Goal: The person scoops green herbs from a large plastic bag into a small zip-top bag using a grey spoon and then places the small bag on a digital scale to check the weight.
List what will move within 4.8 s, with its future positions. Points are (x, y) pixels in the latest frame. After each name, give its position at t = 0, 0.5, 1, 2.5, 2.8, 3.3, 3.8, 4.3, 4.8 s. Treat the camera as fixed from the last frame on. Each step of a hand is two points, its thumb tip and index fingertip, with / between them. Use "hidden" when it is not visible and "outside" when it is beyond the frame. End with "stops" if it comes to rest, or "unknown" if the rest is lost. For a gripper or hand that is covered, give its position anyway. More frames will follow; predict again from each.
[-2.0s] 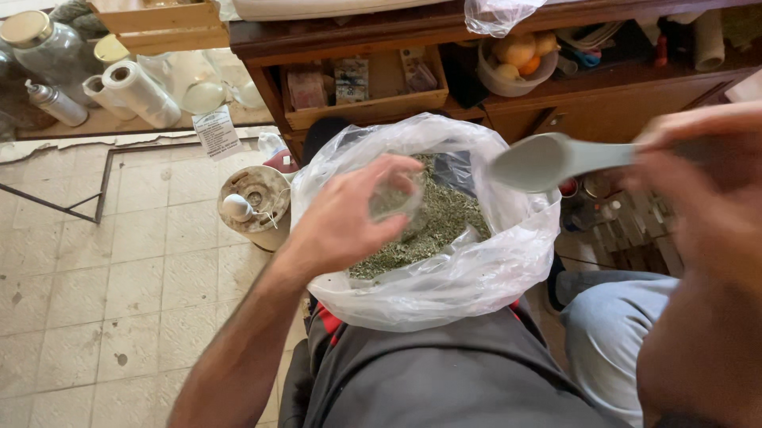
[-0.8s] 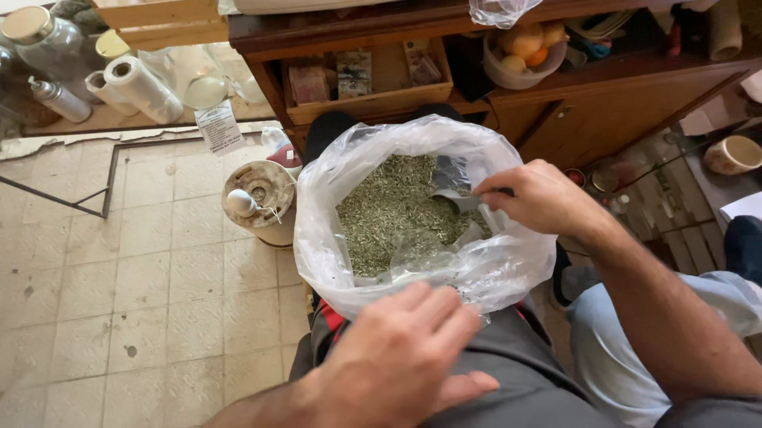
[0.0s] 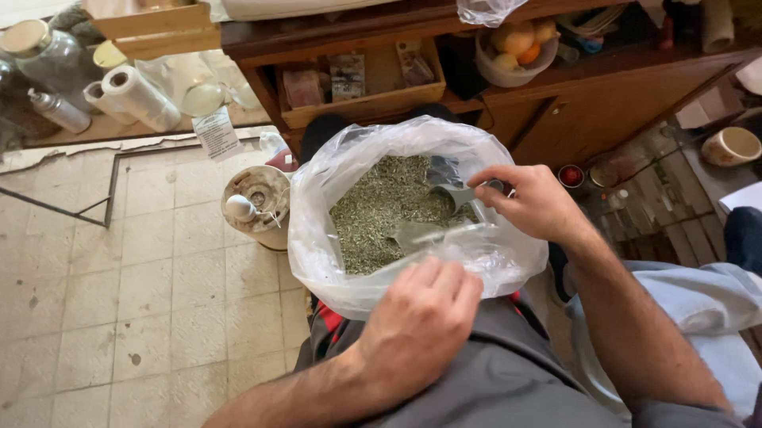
grey plastic spoon: (460, 196) (461, 198) (462, 200) (479, 198) (487, 187) (503, 174) (534, 185) (563, 173) (551, 175)
small clear plastic bag: (426, 235) (426, 235) (426, 235) (417, 212) (406, 189) (421, 163) (428, 185) (442, 178) (458, 174)
left hand: (466, 294)/(464, 291) (455, 280)/(454, 283) (466, 271)/(453, 267) (431, 154)/(433, 146) (398, 137)/(397, 147) (419, 144)/(403, 158) (422, 182)/(423, 198) (438, 174)/(446, 163) (444, 166)/(458, 155)
right hand: (479, 193)/(470, 186) (480, 195)/(471, 192) (485, 202)/(474, 200) (510, 187)/(504, 184) (527, 180)/(521, 174) (552, 170)/(543, 169) (601, 174)/(589, 178) (660, 170)/(640, 173) (634, 172)/(625, 173)

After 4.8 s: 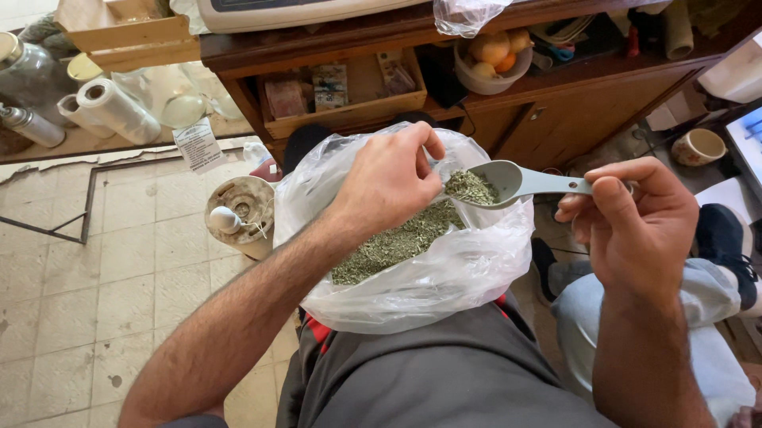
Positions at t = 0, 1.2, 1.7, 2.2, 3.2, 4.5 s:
grey plastic spoon: (525, 182) (451, 134) (450, 115) (453, 115) (433, 176) (472, 178)
small clear plastic bag: (436, 184) (418, 168) (417, 162) (412, 163) (362, 162) (365, 169)
left hand: (423, 177)/(436, 165) (410, 145)/(420, 136) (402, 133)/(412, 121) (398, 132)/(409, 124) (350, 114)/(346, 115) (351, 128)/(360, 125)
right hand: (601, 178)/(593, 179) (456, 110)/(479, 118) (454, 82)/(481, 91) (469, 75)/(488, 82) (446, 171)/(421, 160) (525, 150)/(511, 155)

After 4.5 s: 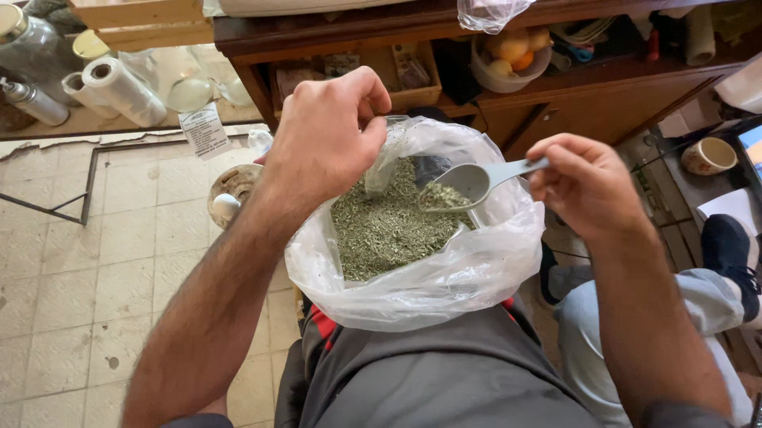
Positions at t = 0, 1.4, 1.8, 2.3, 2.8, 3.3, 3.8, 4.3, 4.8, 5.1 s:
grey plastic spoon: (491, 176) (459, 128) (470, 119) (540, 122) (434, 182) (441, 200) (454, 189) (513, 160) (489, 129) (468, 127)
small clear plastic bag: (383, 162) (421, 171) (425, 162) (389, 151) (383, 151) (379, 149) (380, 151) (397, 158) (409, 172) (418, 173)
left hand: (373, 119)/(383, 117) (413, 141)/(428, 126) (410, 141)/(426, 125) (379, 118)/(390, 103) (365, 111)/(374, 97) (366, 116)/(373, 101) (365, 117)/(374, 102) (387, 120)/(397, 109) (404, 130)/(415, 118) (411, 136)/(424, 125)
right hand: (549, 150)/(532, 155) (459, 93)/(478, 103) (482, 78)/(501, 92) (605, 84)/(581, 78) (446, 176)/(431, 173) (461, 182)/(453, 192) (490, 164)/(475, 169) (597, 139)/(572, 147) (566, 103)/(545, 117) (503, 122)/(506, 113)

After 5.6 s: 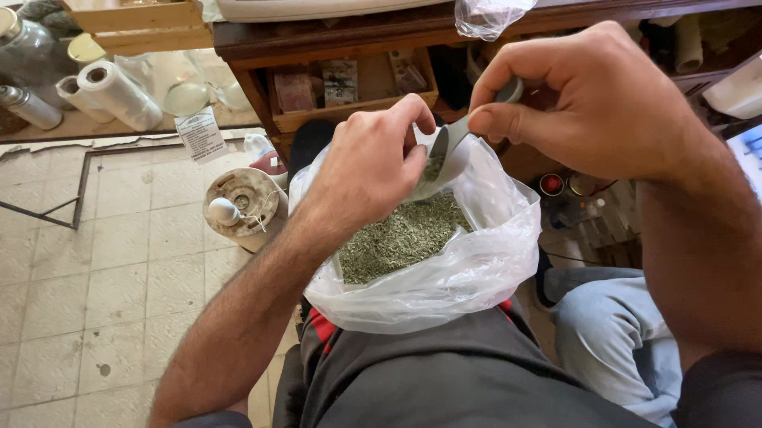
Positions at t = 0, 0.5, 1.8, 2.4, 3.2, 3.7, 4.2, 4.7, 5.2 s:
grey plastic spoon: (456, 133) (466, 128) (429, 204) (463, 190) (474, 130) (412, 135) (396, 133) (505, 98) (417, 182)
small clear plastic bag: (424, 182) (423, 179) (381, 174) (384, 171) (384, 180) (387, 189) (386, 183) (358, 180) (357, 190)
left hand: (415, 148)/(428, 134) (410, 150)/(424, 135) (365, 133)/(376, 118) (367, 134)/(377, 121) (381, 142)/(373, 120) (380, 148)/(376, 131) (384, 143)/(375, 130) (357, 129)/(349, 105) (353, 145)/(345, 126)
right hand: (466, 121)/(482, 117) (481, 108)/(492, 107) (449, 194)/(436, 202) (504, 171)/(487, 174) (531, 100)/(517, 110) (433, 114)/(439, 110) (398, 108)/(408, 102) (555, 60)/(541, 52) (423, 174)/(416, 171)

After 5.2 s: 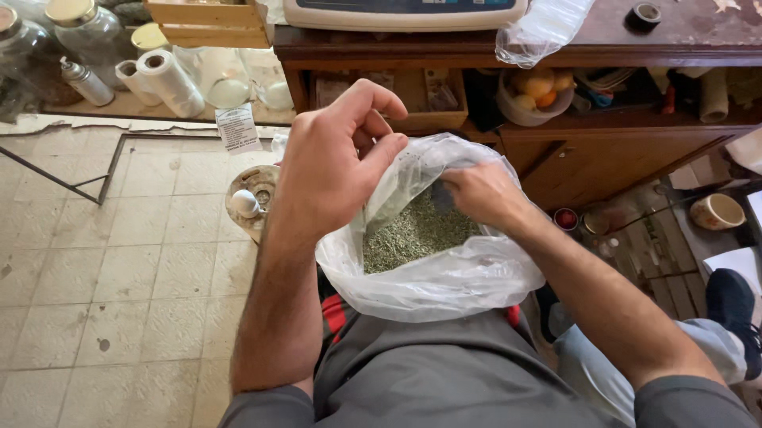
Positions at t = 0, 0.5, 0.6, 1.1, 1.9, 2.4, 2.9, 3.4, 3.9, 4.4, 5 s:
grey plastic spoon: (443, 193) (444, 209) (452, 202) (493, 184) (504, 121) (473, 123) (461, 124) (463, 126) (525, 104) (476, 178) (449, 201)
small clear plastic bag: (402, 181) (408, 181) (407, 180) (406, 177) (412, 187) (419, 190) (423, 187) (428, 184) (417, 177) (407, 169) (413, 170)
left hand: (404, 140)/(401, 122) (407, 146)/(405, 128) (401, 144)/(400, 127) (399, 135)/(402, 123) (411, 135)/(413, 122) (422, 141)/(423, 128) (425, 143)/(428, 128) (426, 146)/(427, 132) (414, 141)/(415, 126) (401, 131)/(403, 113) (407, 131)/(409, 117)
right hand: (450, 186)/(443, 183) (458, 196)/(449, 201) (469, 187)/(459, 193) (530, 165)/(520, 162) (572, 95)/(554, 100) (519, 104)/(508, 93) (479, 92)/(492, 95) (475, 96)/(493, 97) (591, 59)/(569, 59) (489, 181)/(478, 177) (458, 185)/(456, 196)

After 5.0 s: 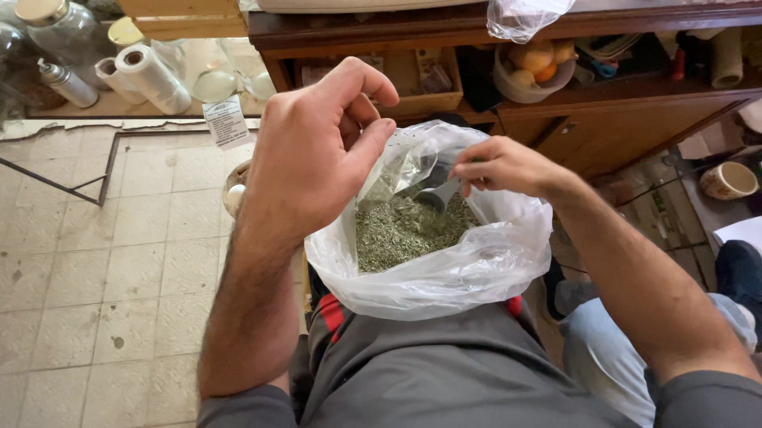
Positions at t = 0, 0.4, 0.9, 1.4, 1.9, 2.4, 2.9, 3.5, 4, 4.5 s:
grey plastic spoon: (445, 190) (474, 172) (541, 117) (475, 113) (439, 128) (453, 111) (455, 192) (494, 206) stops
small clear plastic bag: (398, 169) (392, 177) (393, 170) (393, 180) (402, 180) (400, 174) (380, 149) (447, 140) (448, 112) (450, 97)
left hand: (388, 126)/(389, 111) (382, 121)/(385, 105) (387, 120)/(389, 108) (395, 126)/(400, 113) (402, 134)/(407, 121) (400, 131)/(403, 113) (387, 76)/(387, 43) (475, 44)/(475, 7) (478, 171)/(482, 151) (460, 188)/(456, 160)
right hand: (454, 173)/(452, 184) (501, 145)/(494, 150) (591, 94)/(580, 89) (524, 68)/(510, 76) (446, 107)/(453, 107) (479, 77)/(481, 72) (478, 185)/(470, 179) (448, 136)/(453, 103) (472, 83)/(462, 96) (500, 30)/(481, 51)

